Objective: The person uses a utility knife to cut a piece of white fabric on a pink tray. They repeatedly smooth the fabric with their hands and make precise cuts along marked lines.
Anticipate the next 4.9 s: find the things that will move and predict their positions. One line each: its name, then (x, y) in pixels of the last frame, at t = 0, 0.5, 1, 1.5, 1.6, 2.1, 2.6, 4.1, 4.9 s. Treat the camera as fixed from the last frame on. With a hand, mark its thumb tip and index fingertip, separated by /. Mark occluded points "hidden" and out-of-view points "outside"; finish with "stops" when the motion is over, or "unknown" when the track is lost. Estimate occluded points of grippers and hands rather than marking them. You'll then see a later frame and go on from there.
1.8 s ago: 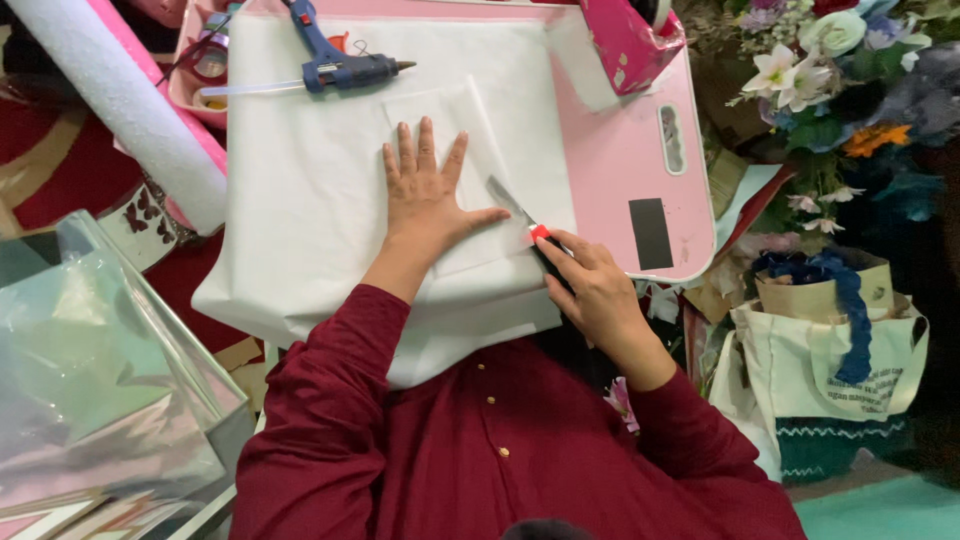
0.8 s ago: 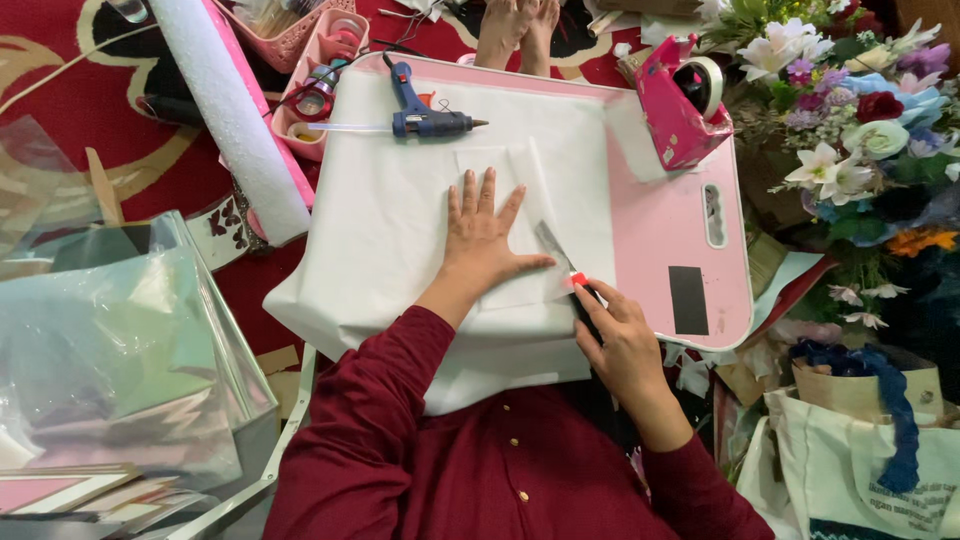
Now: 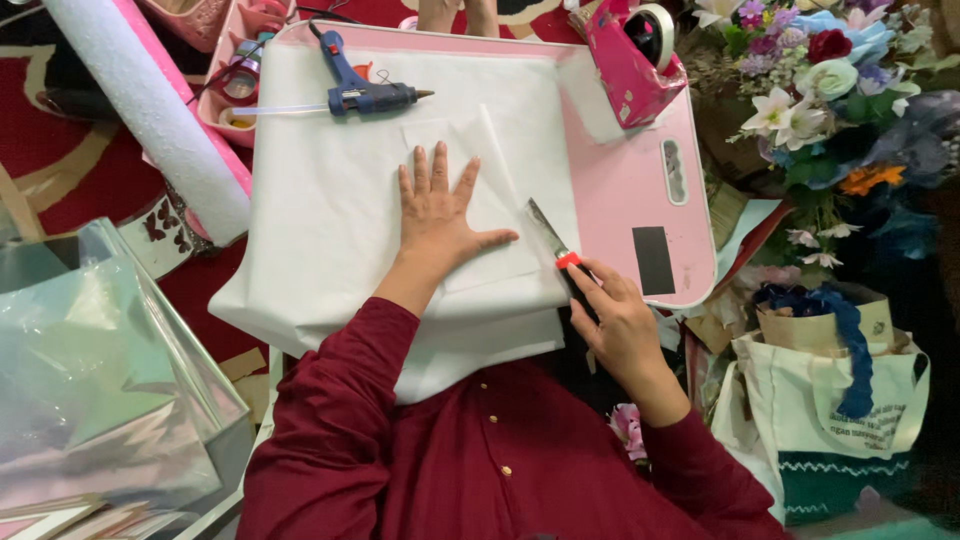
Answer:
red and black utility knife: (570, 266) (595, 287) (568, 264) (541, 226) (541, 226) (553, 232) (527, 201) (538, 189) (530, 170)
right hand: (573, 301)/(567, 266) (603, 322)/(591, 289) (579, 299)/(564, 269) (551, 259)/(536, 230) (550, 261)/(535, 230) (562, 266)/(550, 232) (540, 238)/(526, 205) (551, 226)/(537, 190) (543, 207)/(529, 171)

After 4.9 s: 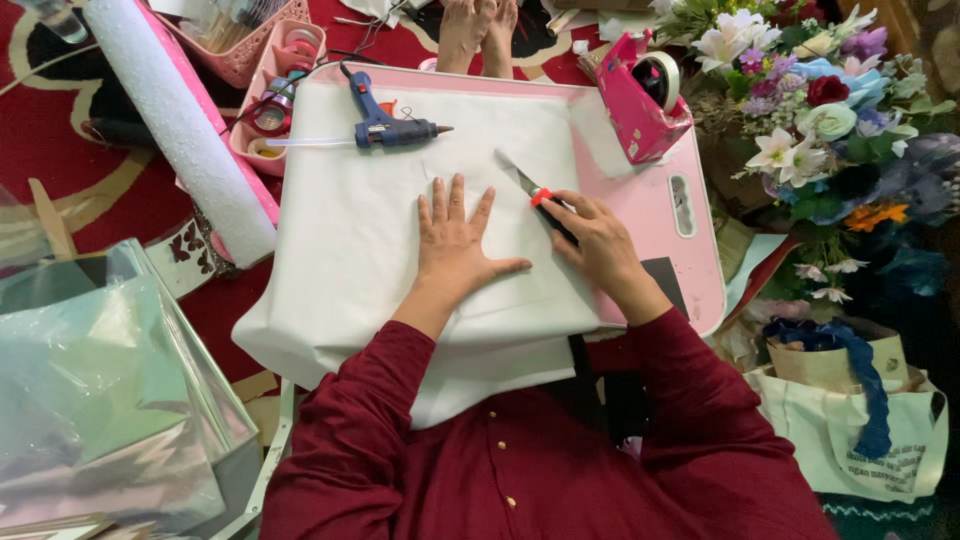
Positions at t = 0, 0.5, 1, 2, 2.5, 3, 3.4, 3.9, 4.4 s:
red and black utility knife: (545, 201) (535, 188) (548, 190) (545, 181) (544, 176) (548, 174) (567, 159) (507, 142) (515, 148)
small translucent white fabric piece: (489, 228) (489, 229) (489, 228) (489, 229) (489, 229) (487, 228) (490, 230) (490, 238) (489, 275)
left hand: (532, 268)/(489, 192) (533, 268)/(490, 193) (534, 267)/(490, 193) (531, 271)/(490, 193) (532, 270)/(490, 194) (533, 269)/(490, 195) (531, 269)/(494, 199) (535, 280)/(514, 223) (523, 283)/(491, 235)
right hand: (557, 236)/(544, 202) (550, 223)/(533, 192) (562, 224)/(545, 190) (559, 213)/(544, 183) (557, 210)/(543, 180) (559, 211)/(543, 175) (575, 194)/(564, 160) (518, 174)/(504, 140) (519, 357)/(513, 276)

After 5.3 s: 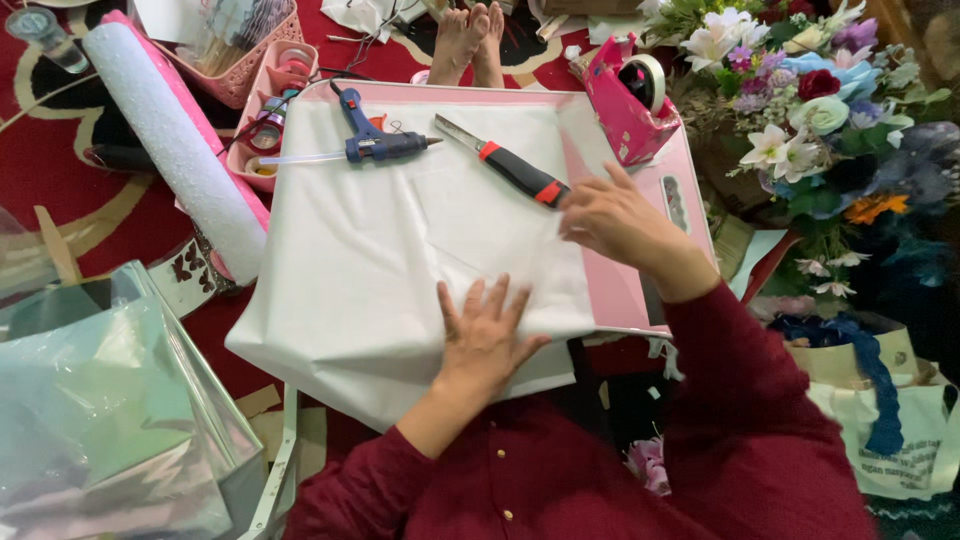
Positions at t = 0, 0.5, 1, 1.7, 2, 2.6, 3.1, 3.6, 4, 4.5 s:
small translucent white fabric piece: (525, 262) (508, 260) (512, 274) (516, 290) (507, 288) (511, 275) (507, 269) stops
left hand: (550, 340)/(528, 291) (521, 338)/(495, 284) (547, 337)/(520, 316) (547, 340)/(519, 294) (536, 339)/(511, 301) (502, 298)/(484, 264) (495, 299)/(475, 256) (501, 300)/(479, 261) (498, 294)/(474, 261) (490, 292)/(465, 256)
right hand: (566, 241)/(567, 235) (559, 247)/(554, 245) (502, 248)/(494, 229) (527, 284)/(533, 238) (521, 290)/(527, 244) (546, 288)/(540, 250) (537, 288)/(530, 255) (536, 289)/(527, 262) (534, 289)/(523, 263) (530, 287)/(519, 265)

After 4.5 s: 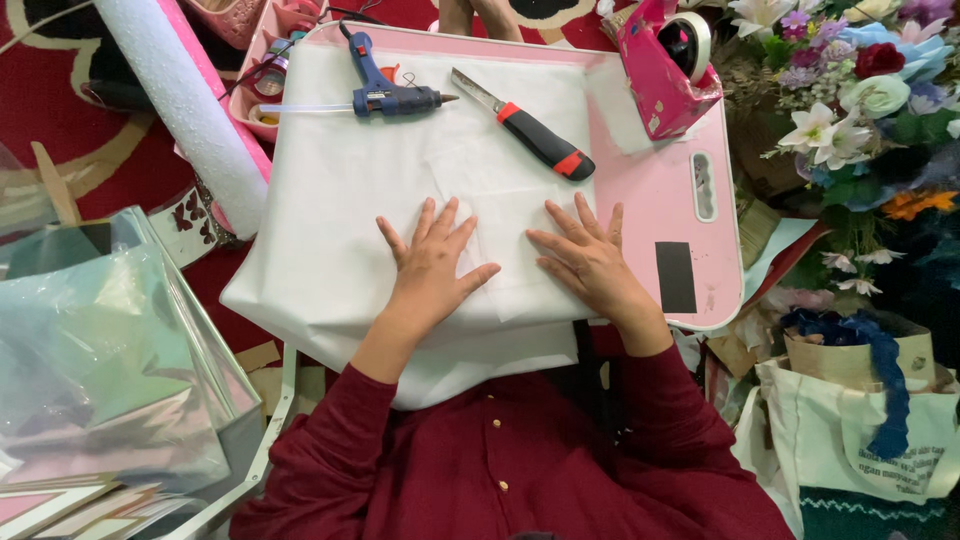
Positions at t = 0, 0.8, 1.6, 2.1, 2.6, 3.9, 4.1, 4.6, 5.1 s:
left hand: (497, 263)/(474, 223) (493, 259)/(482, 227) (491, 259)/(481, 226) (492, 268)/(481, 228) (492, 268)/(481, 227) (492, 260)/(480, 223) (478, 230)/(477, 210) (520, 235)/(513, 194) (520, 232)/(510, 193)
right hand: (540, 261)/(530, 236) (536, 264)/(526, 237) (535, 263)/(524, 239) (532, 264)/(522, 237) (531, 265)/(523, 238) (532, 265)/(525, 239) (534, 266)/(526, 238) (535, 267)/(528, 240) (552, 169)/(560, 129)

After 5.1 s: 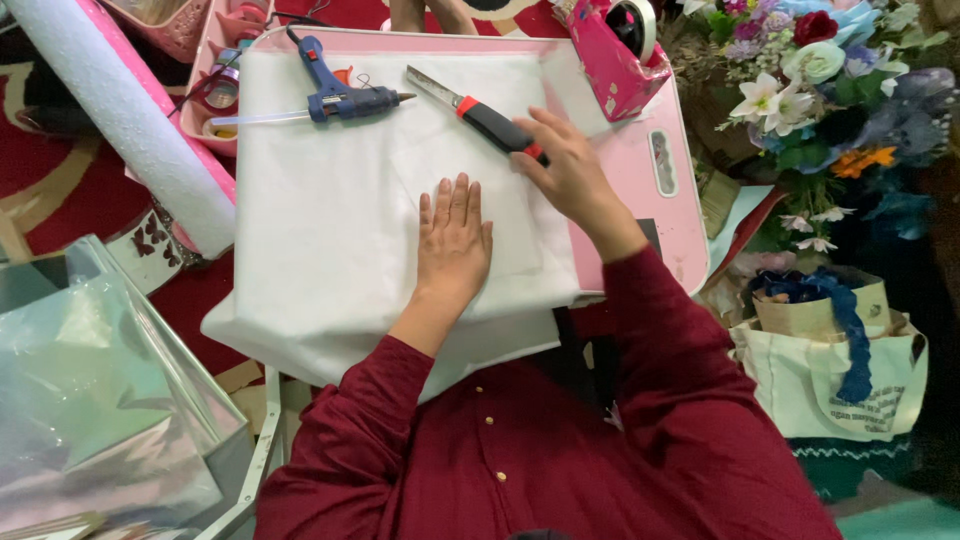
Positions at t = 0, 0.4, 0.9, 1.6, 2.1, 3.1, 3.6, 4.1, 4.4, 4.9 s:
red and black utility knife: (480, 116) (527, 129) (609, 334) (564, 315) (554, 292) (551, 274) (564, 279) (551, 249) (568, 256) (553, 230)
left hand: (489, 224)/(475, 187) (488, 225)/(476, 185) (488, 226)/(486, 189) (525, 245)/(492, 190) stops
right hand: (513, 159)/(517, 119) (551, 171)/(558, 122) (626, 369)/(620, 323) (566, 353)/(576, 310) (552, 336)/(563, 293) (556, 312)/(560, 273) (569, 318)/(573, 280) (558, 286)/(560, 247) (574, 294)/(577, 255) (562, 266)/(562, 229)

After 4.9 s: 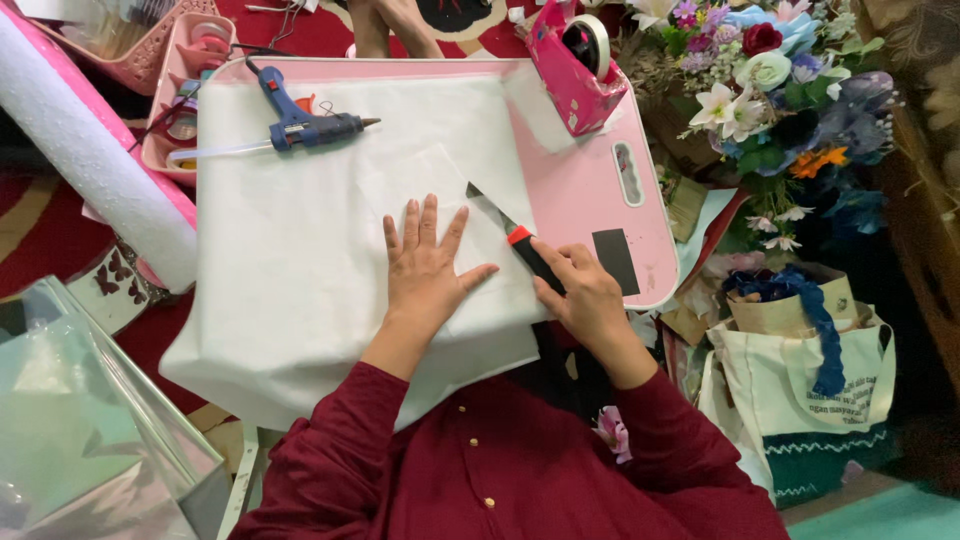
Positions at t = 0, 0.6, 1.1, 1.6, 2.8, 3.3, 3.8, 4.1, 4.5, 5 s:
red and black utility knife: (525, 245) (470, 161) (460, 158) stops
pink tape dispenser: (576, 72) (576, 72) (576, 72) (576, 72) (576, 72) (576, 72) (616, 75) (659, 6) (596, 34) (578, 70)
small translucent white fabric piece: (463, 247) (463, 252) (463, 251) (463, 257) (550, 206) (546, 194) (555, 63) (570, 82) (552, 106) (547, 111)
left hand: (499, 266)/(464, 211) (497, 268)/(463, 212) (496, 268)/(453, 197) (428, 232)/(390, 191) (522, 219)/(507, 181) (516, 196)/(514, 175) (529, 67)/(520, 58) (540, 80)/(537, 81) (547, 89)/(535, 89) (466, 171)/(471, 155)
right hand: (536, 280)/(534, 243) (494, 187)/(485, 153) (472, 228)/(466, 195) (477, 234)/(480, 217) (534, 176)/(532, 142) (566, 136)/(572, 105) (599, 105)/(623, 53) (650, 45)/(686, 19) (598, 71)/(628, 38) (590, 93)/(646, 42)

